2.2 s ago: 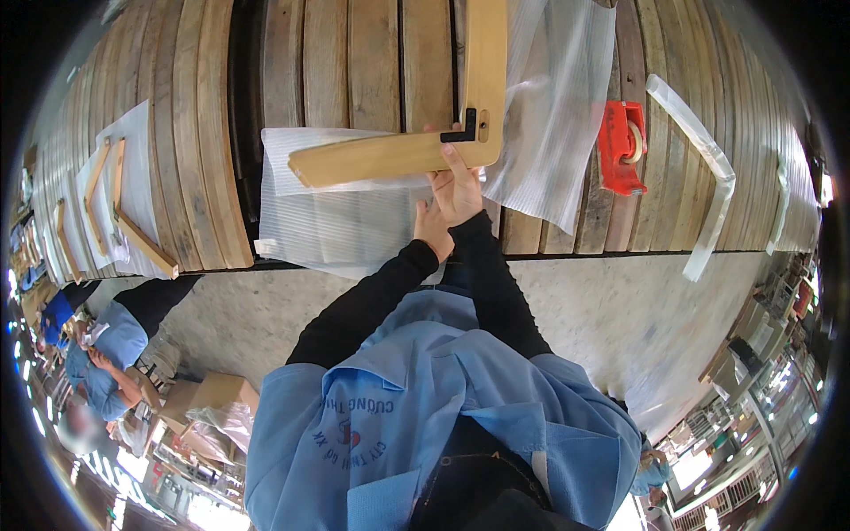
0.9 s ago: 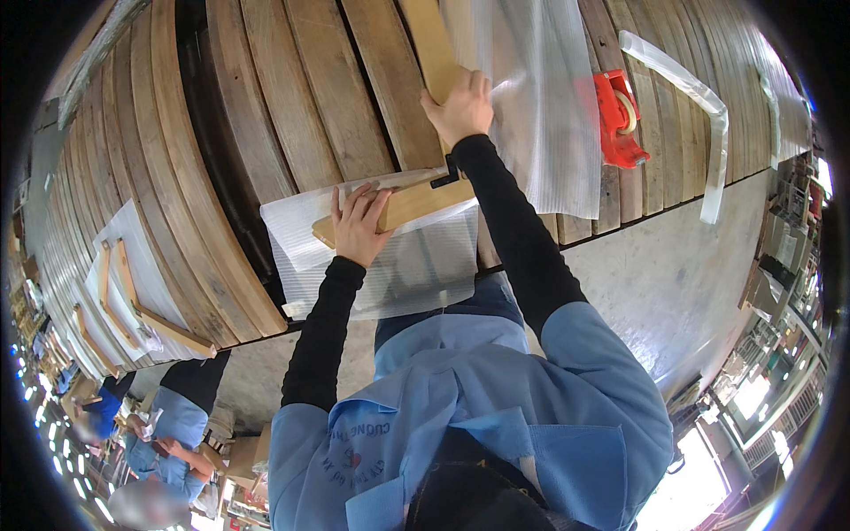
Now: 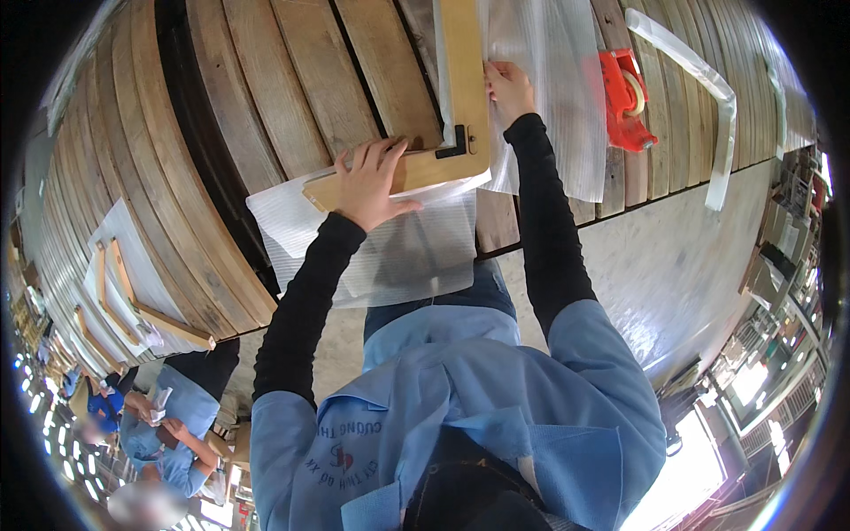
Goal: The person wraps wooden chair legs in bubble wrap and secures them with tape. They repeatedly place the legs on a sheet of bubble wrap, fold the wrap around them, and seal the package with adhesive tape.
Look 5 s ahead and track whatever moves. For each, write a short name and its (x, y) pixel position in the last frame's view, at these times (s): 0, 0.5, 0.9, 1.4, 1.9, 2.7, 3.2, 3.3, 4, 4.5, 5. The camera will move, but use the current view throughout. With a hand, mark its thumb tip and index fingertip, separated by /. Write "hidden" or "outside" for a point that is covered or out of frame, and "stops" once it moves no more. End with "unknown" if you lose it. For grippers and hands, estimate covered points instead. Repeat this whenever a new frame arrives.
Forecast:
L-shaped wooden chair leg: (458, 149) (466, 151) (446, 158) (446, 158) (446, 158) (459, 122) (470, 133) (466, 143) (529, 129) (511, 134) (474, 139)
shorter translucent wrap sheet: (379, 242) (379, 242) (379, 242) (360, 237) (361, 146) (341, 155) (331, 192) (309, 210) (405, 237) (432, 291) (520, 288)
longer translucent wrap sheet: (547, 93) (556, 109) (533, 107) stops
left hand: (415, 197)/(407, 146) (415, 190)/(409, 152) (393, 204)/(370, 171) (313, 293)/(303, 299) (253, 118)/(252, 111) (358, 172)/(368, 170) (376, 176)/(361, 174) (396, 178)/(362, 179) (386, 190)/(383, 169) (398, 217)/(408, 197) (404, 176)/(418, 152)
right hand: (489, 65)/(491, 67) (486, 73)/(495, 72) (509, 126)/(519, 116) (462, 269)/(458, 264) (442, 101)/(450, 78) (416, 188)/(402, 144) (427, 197)/(408, 153) (428, 204)/(402, 152) (452, 223)/(410, 191) (471, 222)/(421, 185) (469, 188)/(443, 179)

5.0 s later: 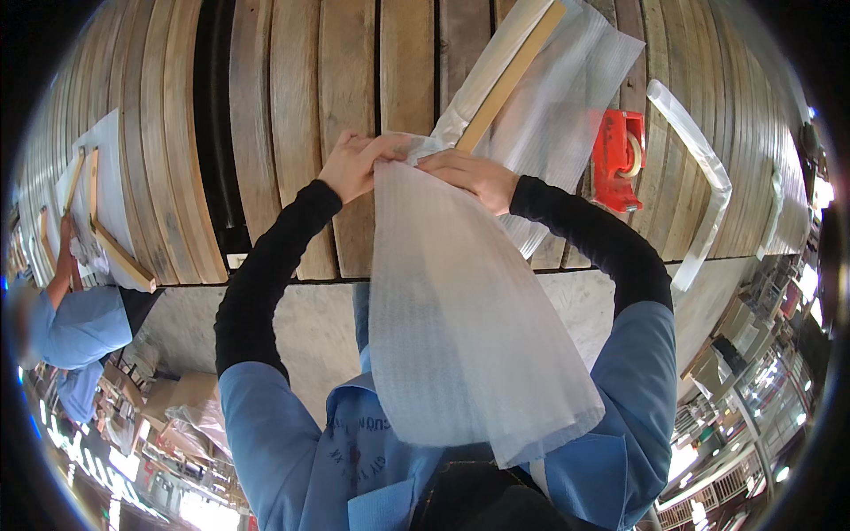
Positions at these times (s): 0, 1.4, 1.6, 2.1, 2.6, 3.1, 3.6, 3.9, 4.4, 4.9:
L-shaped wooden chair leg: (462, 146) (460, 161) (467, 165) (457, 140) (474, 163) (473, 161) (510, 177) (509, 180) (511, 185) (576, 230)
shorter translucent wrap sheet: (465, 312) (526, 131) (475, 123) (365, 150) (351, 180) (333, 167) (388, 228) (360, 239) (341, 242) (521, 155)
left hand: (384, 170)/(405, 150) (447, 228)/(436, 197) (402, 234)/(383, 198) (381, 254)/(378, 245) (422, 256)/(408, 238) (395, 232)/(371, 156) (485, 193)/(472, 165) (471, 197)/(460, 175) (460, 225)/(457, 182) (540, 232)/(538, 181)
right hand: (443, 199)/(420, 182) (426, 199)/(463, 167) (437, 199)/(470, 168) (422, 195)/(455, 163) (401, 205)/(457, 157) (419, 204)/(451, 161) (475, 234)/(496, 183) (623, 173)/(619, 169) (615, 210)/(607, 205) (537, 326)/(543, 318)

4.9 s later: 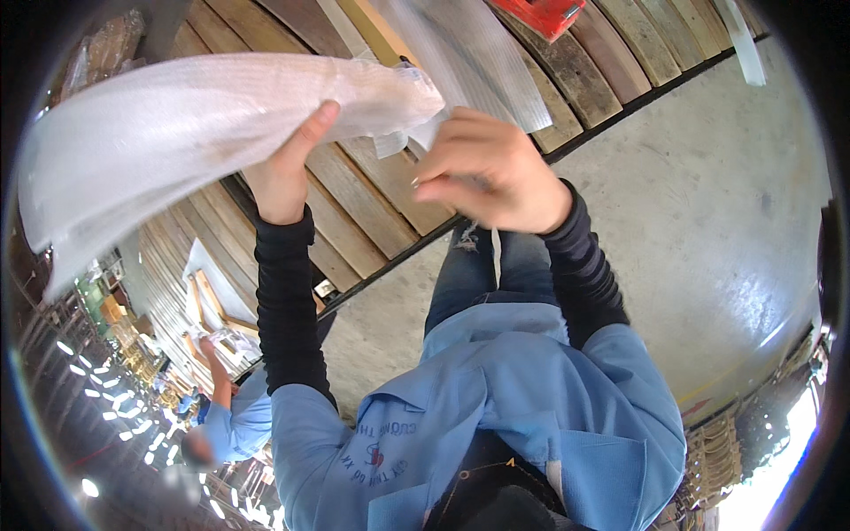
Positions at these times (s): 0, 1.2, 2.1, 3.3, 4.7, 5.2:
L-shaped wooden chair leg: (398, 73) (328, 70) (374, 176) (368, 201) (370, 149) (355, 167)
shorter translucent wrap sheet: (199, 126) (150, 124) (265, 261) (282, 245) (294, 237) (279, 230)
longer translucent wrap sheet: (465, 60) (465, 60) (445, 89) (280, 152) (328, 109) (324, 101)
left hand: (328, 112)/(309, 87) (188, 100)/(187, 75) (292, 278)/(262, 234) (324, 222)/(320, 215) (366, 127)/(339, 130) (349, 116)/(352, 122)
right hand: (426, 186)/(432, 173) (267, 167)/(272, 60) (476, 118)/(521, 97) (266, 195)/(257, 161) (381, 132)/(387, 123) (357, 154)/(364, 123)

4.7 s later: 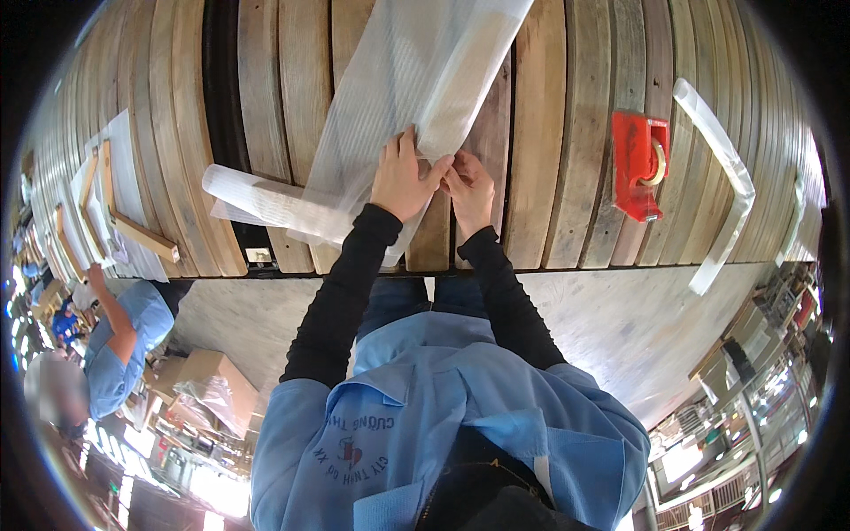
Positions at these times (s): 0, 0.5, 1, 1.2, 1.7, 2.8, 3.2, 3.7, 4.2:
L-shaped wooden chair leg: (425, 173) (408, 188) (323, 177) (291, 250) (274, 284) (254, 201) (306, 153) (419, 118) (437, 142)
shorter translucent wrap sheet: (282, 207) (279, 200) (256, 195) hidden hidden hidden (250, 245) (278, 222) (344, 214)
longer translucent wrap sheet: (412, 93) (424, 91) (317, 52) (215, 106) (201, 222) (183, 95) (117, 33) outside outside
left hand: (449, 161)/(408, 128) (449, 143)/(423, 127) (297, 179)/(325, 134) (222, 208)/(277, 141) (204, 242)/(256, 154) (272, 259)/(316, 151) (408, 172)/(374, 98) (427, 156)/(406, 91) (422, 158)/(419, 97)
right hand: (444, 163)/(450, 152) (424, 182)/(443, 149) (419, 221)/(408, 158) (392, 223)/(374, 120) (410, 252)/(393, 219) (618, 75)/outside (342, 256)/(305, 258) (425, 161)/(435, 147) (360, 186)/(364, 157)

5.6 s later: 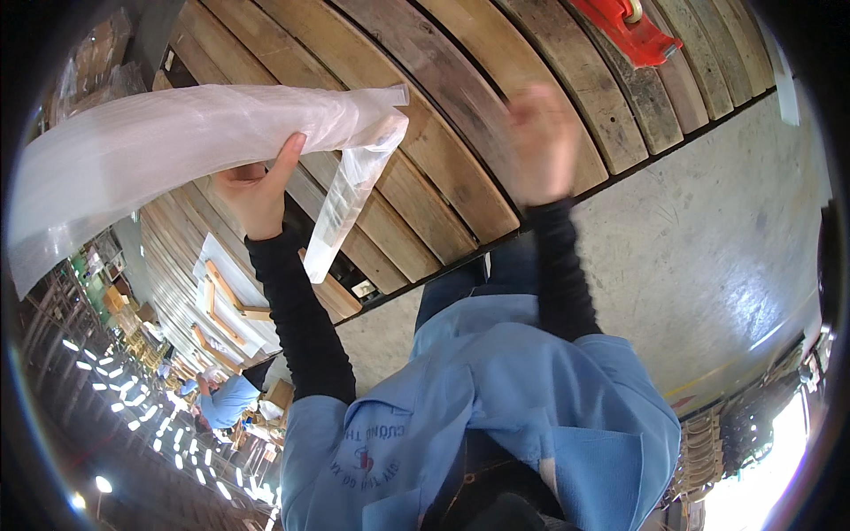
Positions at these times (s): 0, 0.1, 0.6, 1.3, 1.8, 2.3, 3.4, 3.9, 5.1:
L-shaped wooden chair leg: (359, 122) (358, 118) (358, 126) (338, 156) (440, 285) (508, 90) (521, 79) (520, 85) (534, 85)
shorter translucent wrap sheet: (345, 202) (345, 211) (330, 227) (334, 217) (449, 209) (525, 208) (540, 169) stops
longer translucent wrap sheet: (199, 139) (195, 125) (227, 71) (196, 138) (328, 362) (404, 73) (418, 37) (421, 52) (436, 49)
left hand: (301, 134)/(245, 110) (302, 130)/(248, 106) (307, 116)/(250, 89) (310, 166)/(263, 127) (133, 387)/(108, 334) (324, 92)/(322, 96) (485, 120)/(523, 73) (479, 89)/(518, 78) (501, 77)/(525, 71)
right hand: (538, 94)/(531, 87) (412, 109)/(401, 112) (325, 152)/(340, 166) (374, 169)/(382, 80) (587, 324)/(475, 170) (513, 108)/(516, 92) (673, 35)/(674, 30) (695, 69)/(687, 74) (556, 148)/(567, 158)

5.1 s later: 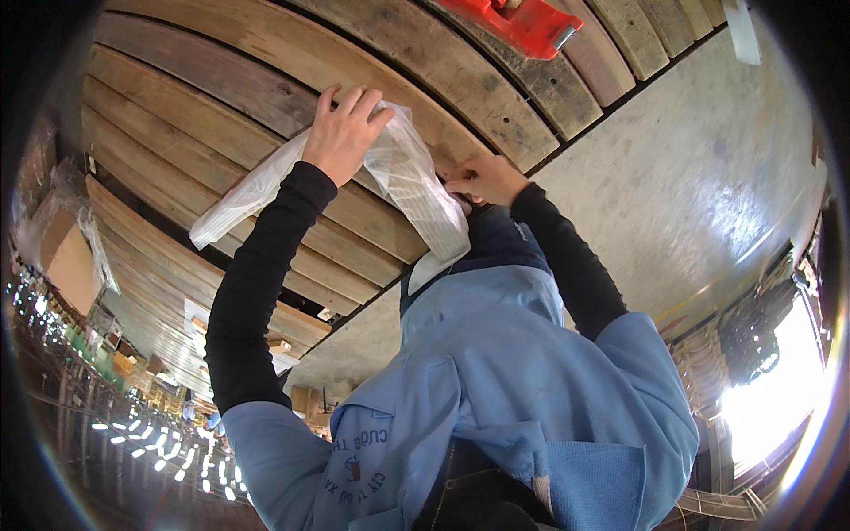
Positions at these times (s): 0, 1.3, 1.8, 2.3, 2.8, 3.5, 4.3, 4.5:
L-shaped wooden chair leg: (388, 143) (322, 408) (322, 408) (338, 262) (476, 143) hidden hidden hidden
shorter translucent wrap sheet: (433, 212) (414, 325) (414, 325) (422, 196) (553, 155) (753, 62) hidden hidden
longer translucent wrap sheet: (270, 179) (266, 407) (266, 407) (250, 290) (280, 231) hidden hidden hidden
red tape dispenser: (518, 19) (323, 359) (250, 330) stops
left hand: (365, 126)/(389, 108) (386, 350)/(367, 345) (432, 337)/(424, 330) (372, 298)/(356, 292) (379, 271)/(373, 251) outside (346, 184)/(337, 160) (318, 262)/(297, 249)
right hand: (445, 173)/(463, 174) (344, 358)/(346, 319) (283, 321)/(262, 306) (409, 167)/(451, 132) (503, 111)/(551, 86) (707, 24)/(732, 29) unknown

